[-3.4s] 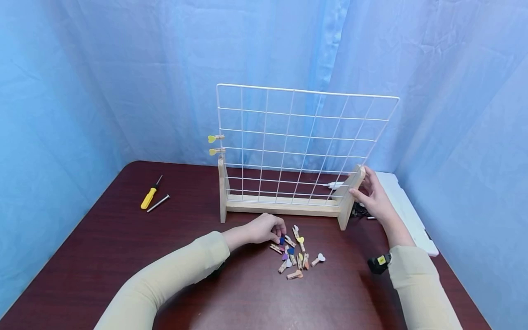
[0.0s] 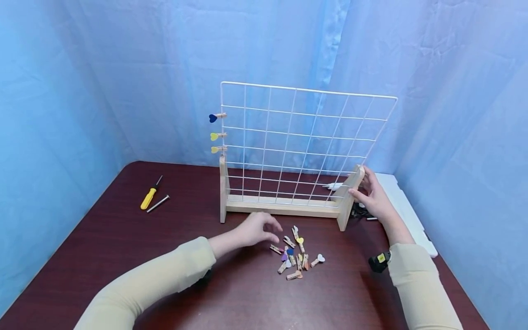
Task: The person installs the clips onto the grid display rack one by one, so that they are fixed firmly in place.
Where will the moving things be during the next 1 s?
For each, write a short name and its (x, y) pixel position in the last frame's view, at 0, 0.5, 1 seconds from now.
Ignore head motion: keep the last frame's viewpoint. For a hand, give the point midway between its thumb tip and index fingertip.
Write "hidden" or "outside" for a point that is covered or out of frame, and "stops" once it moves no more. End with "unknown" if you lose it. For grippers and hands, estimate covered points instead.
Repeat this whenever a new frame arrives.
wooden clip with hot pink heart: (276, 249) (281, 249) (266, 226)

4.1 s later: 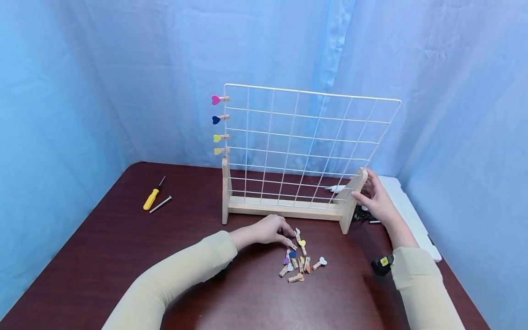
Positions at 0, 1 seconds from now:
wooden clip with pale pink heart: (291, 244) (278, 215)
left hand: (297, 239) (286, 213)

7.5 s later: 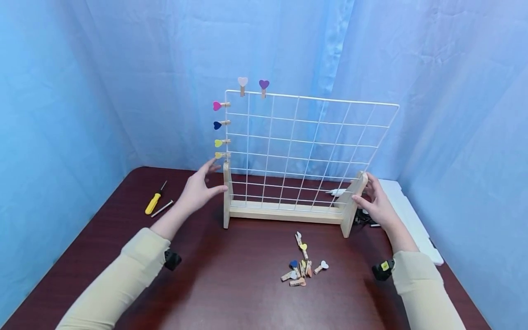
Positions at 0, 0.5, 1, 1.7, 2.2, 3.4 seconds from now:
wooden clip with white heart: (322, 267) (322, 267) (322, 267) (322, 267) (321, 266) (309, 103)

